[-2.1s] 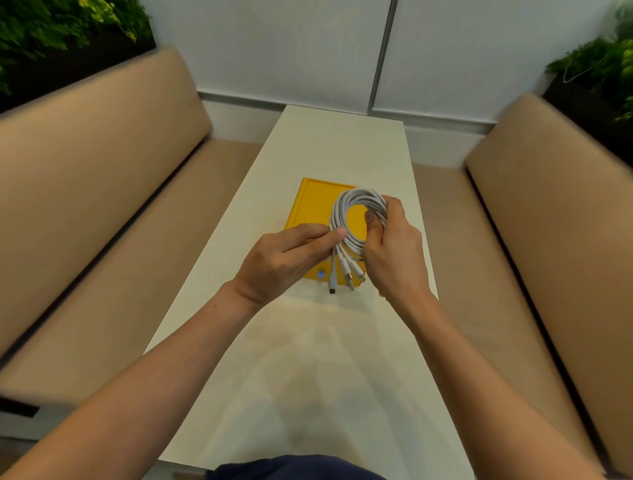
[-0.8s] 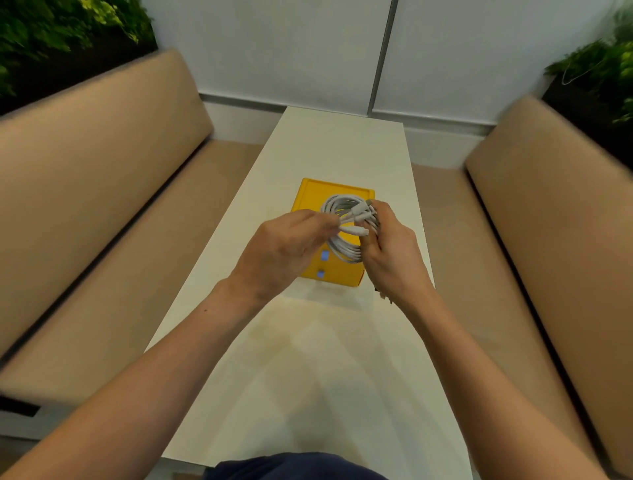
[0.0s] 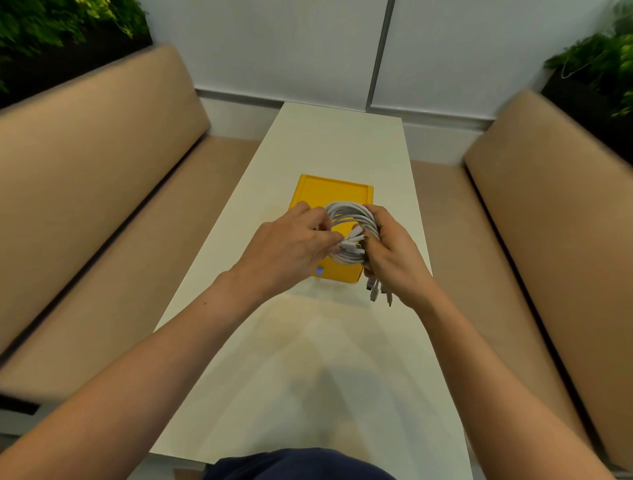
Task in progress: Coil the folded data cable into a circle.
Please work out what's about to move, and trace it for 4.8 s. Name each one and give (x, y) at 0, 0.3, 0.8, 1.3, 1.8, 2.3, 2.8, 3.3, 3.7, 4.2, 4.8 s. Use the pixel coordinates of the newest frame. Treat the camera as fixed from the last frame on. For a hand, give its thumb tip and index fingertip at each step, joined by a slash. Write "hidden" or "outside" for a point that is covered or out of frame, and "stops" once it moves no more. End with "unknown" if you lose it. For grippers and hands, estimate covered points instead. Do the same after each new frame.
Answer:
white data cable bundle: (351, 234) (351, 234) (337, 238) (333, 232) (334, 245) (339, 240) (341, 244) (341, 243) (335, 247) (333, 243) (337, 247)
left hand: (336, 246)/(334, 242) (337, 247)/(347, 239) (336, 253)/(338, 253) (331, 241)/(333, 238) (330, 190)/(332, 237) (334, 204)/(344, 225) (346, 255)/(341, 234) (349, 246)/(336, 237) (343, 252)/(330, 241) (335, 251)/(328, 238) (336, 253)/(329, 245)
right hand: (370, 229)/(353, 214) (367, 223)/(354, 215) (329, 250)/(333, 210) (336, 240)/(328, 227) (334, 254)/(327, 239) (333, 254)/(332, 230) (349, 254)/(340, 236) (357, 246)/(342, 236) (341, 258)/(336, 242) (346, 259)/(354, 243) (347, 241)/(347, 251)

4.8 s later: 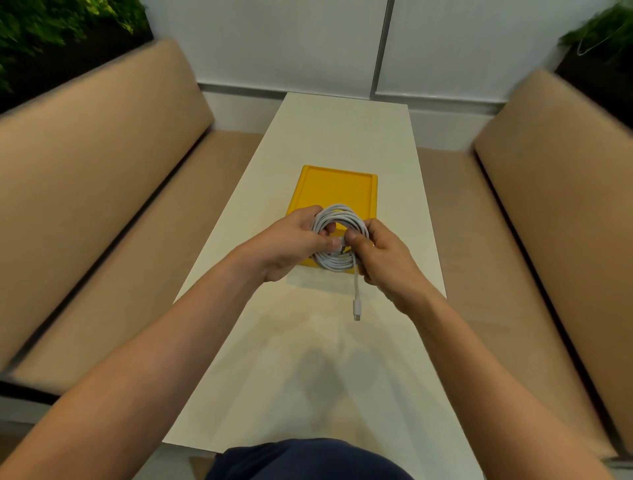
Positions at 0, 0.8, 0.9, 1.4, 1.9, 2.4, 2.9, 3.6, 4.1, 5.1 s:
white data cable bundle: (339, 238) (331, 229) (328, 226) (334, 217) (340, 208) (341, 212) (335, 224) (315, 207) (316, 203) (337, 223)
left hand: (338, 244)/(331, 235) (331, 233)/(326, 216) (329, 231)/(329, 214) (334, 221)/(335, 209) (329, 222)/(333, 205) (330, 222)/(333, 207) (326, 223)/(327, 222) (306, 206)/(301, 189) (302, 199)/(302, 187) (320, 217)/(322, 206)
right hand: (349, 231)/(349, 241) (329, 238)/(336, 236) (322, 245)/(328, 228) (330, 234)/(335, 228) (338, 224)/(370, 189) (338, 228)/(339, 205) (331, 250)/(330, 232) (350, 227)/(352, 214) (351, 228)/(348, 232) (348, 232)/(343, 225)

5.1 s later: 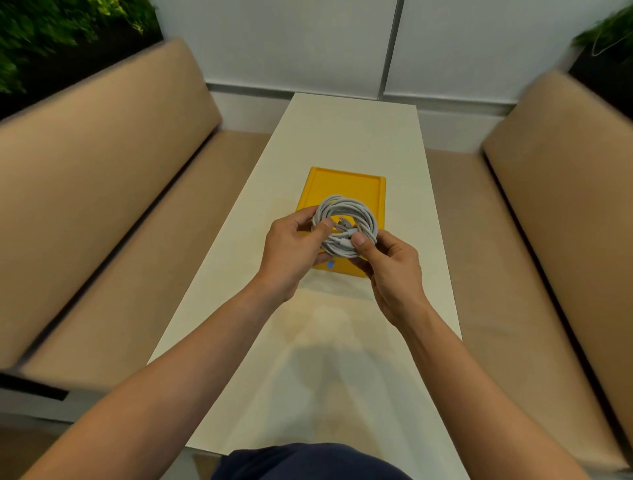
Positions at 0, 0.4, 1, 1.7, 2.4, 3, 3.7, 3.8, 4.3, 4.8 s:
white data cable bundle: (345, 227) (352, 230) (352, 233) (343, 237) (352, 245) (340, 244) (344, 242) (343, 241) (346, 250) (357, 241)
left hand: (329, 221)/(331, 209) (334, 225)/(331, 211) (334, 229)/(337, 226) (327, 229)/(338, 226) (335, 235)/(344, 233) (326, 231)/(334, 218) (331, 232)/(340, 228) (330, 230)/(338, 226) (332, 239)/(335, 244) (320, 246)/(332, 241)
right hand: (357, 237)/(351, 229) (363, 240)/(357, 231) (364, 240)/(358, 234) (352, 249)/(350, 238) (362, 258)/(355, 246) (344, 262)/(354, 223) (333, 272)/(347, 227) (332, 269)/(344, 226) (340, 278)/(342, 246) (348, 266)/(349, 237)

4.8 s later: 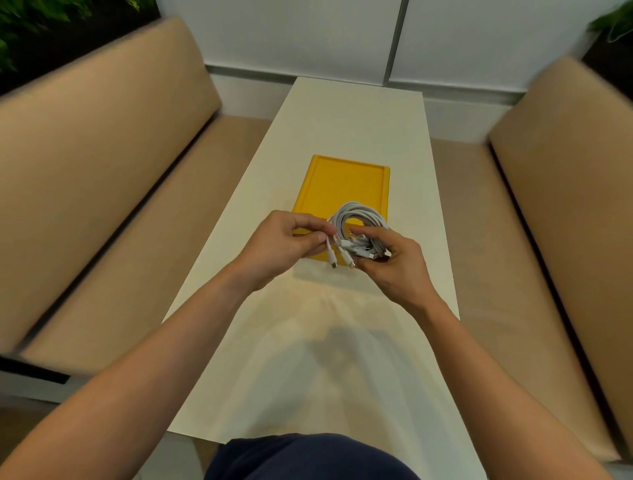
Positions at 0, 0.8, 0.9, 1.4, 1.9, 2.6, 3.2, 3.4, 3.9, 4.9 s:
white data cable bundle: (359, 233) (347, 237) (349, 233) (346, 232) (351, 228) (354, 228) (340, 240) (341, 240) (333, 245) (345, 295)
left hand: (321, 237)/(333, 233) (323, 225)/(328, 218) (330, 233)/(336, 228) (330, 229)/(335, 221) (334, 224)/(335, 217) (338, 214)/(339, 210) (336, 239)/(328, 220) (338, 236)/(338, 224) (333, 248)/(333, 230) (336, 278)/(331, 271)
right hand: (349, 258)/(351, 228) (338, 268)/(339, 235) (338, 265)/(341, 234) (335, 262)/(345, 224) (342, 260)/(369, 206) (350, 259)/(364, 227) (340, 266)/(342, 230) (340, 268)/(346, 239) (335, 249)/(356, 212) (351, 285)/(344, 270)

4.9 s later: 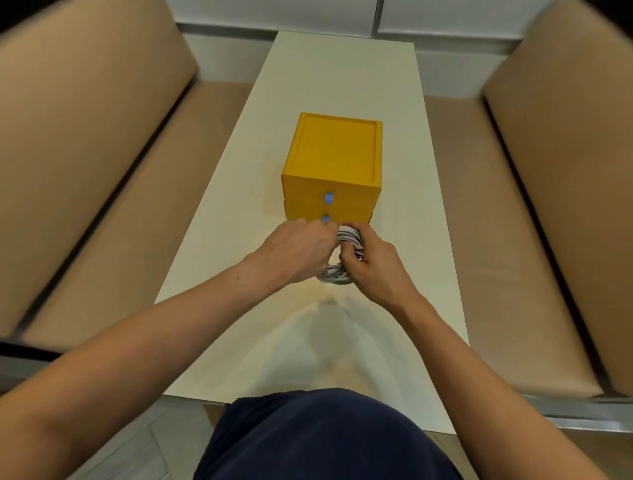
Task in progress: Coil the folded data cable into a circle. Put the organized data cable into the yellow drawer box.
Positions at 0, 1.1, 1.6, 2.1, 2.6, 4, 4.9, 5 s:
white data cable bundle: (341, 254) (332, 296) (321, 308) (318, 306) (318, 312) stops
yellow drawer with blue pull tab: (326, 215) (326, 215) (326, 215) (326, 215) (326, 215) (326, 215) (327, 221) (325, 229)
left hand: (331, 237)/(326, 231) (325, 302)/(323, 281) (309, 315)/(313, 295) (309, 299)/(298, 289) (294, 309)/(300, 298) (279, 223)/(271, 191) (293, 180)/(301, 165) (293, 180)/(301, 165)
right hand: (346, 243)/(339, 229) (344, 287)/(347, 273) (336, 304)/(333, 289) (342, 300)/(336, 294) (339, 304)/(337, 303) (354, 249)/(348, 252) (328, 230)/(322, 238) (326, 242)/(320, 250)

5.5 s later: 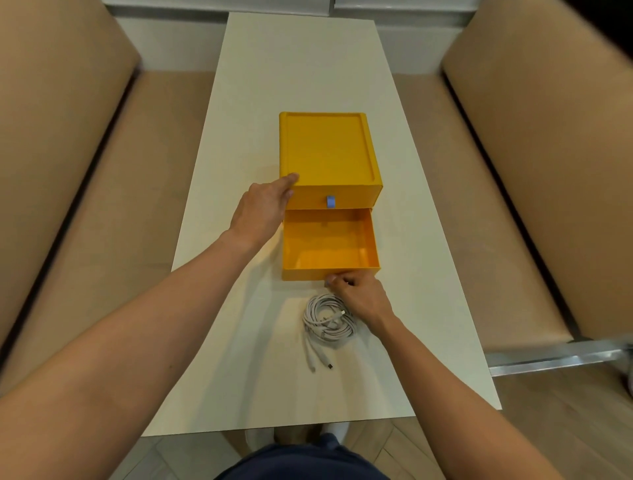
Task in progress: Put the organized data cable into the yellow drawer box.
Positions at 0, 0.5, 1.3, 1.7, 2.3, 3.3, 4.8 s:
white data cable bundle: (328, 319) (328, 317) (344, 273) (339, 230) (324, 235) (326, 239) hidden
right hand: (331, 275)/(336, 295) (329, 304)/(341, 293) (355, 261)/(353, 251) (347, 215)/(346, 212) (329, 220)/(338, 224) (355, 244)/(363, 226) (363, 209)/(379, 183)

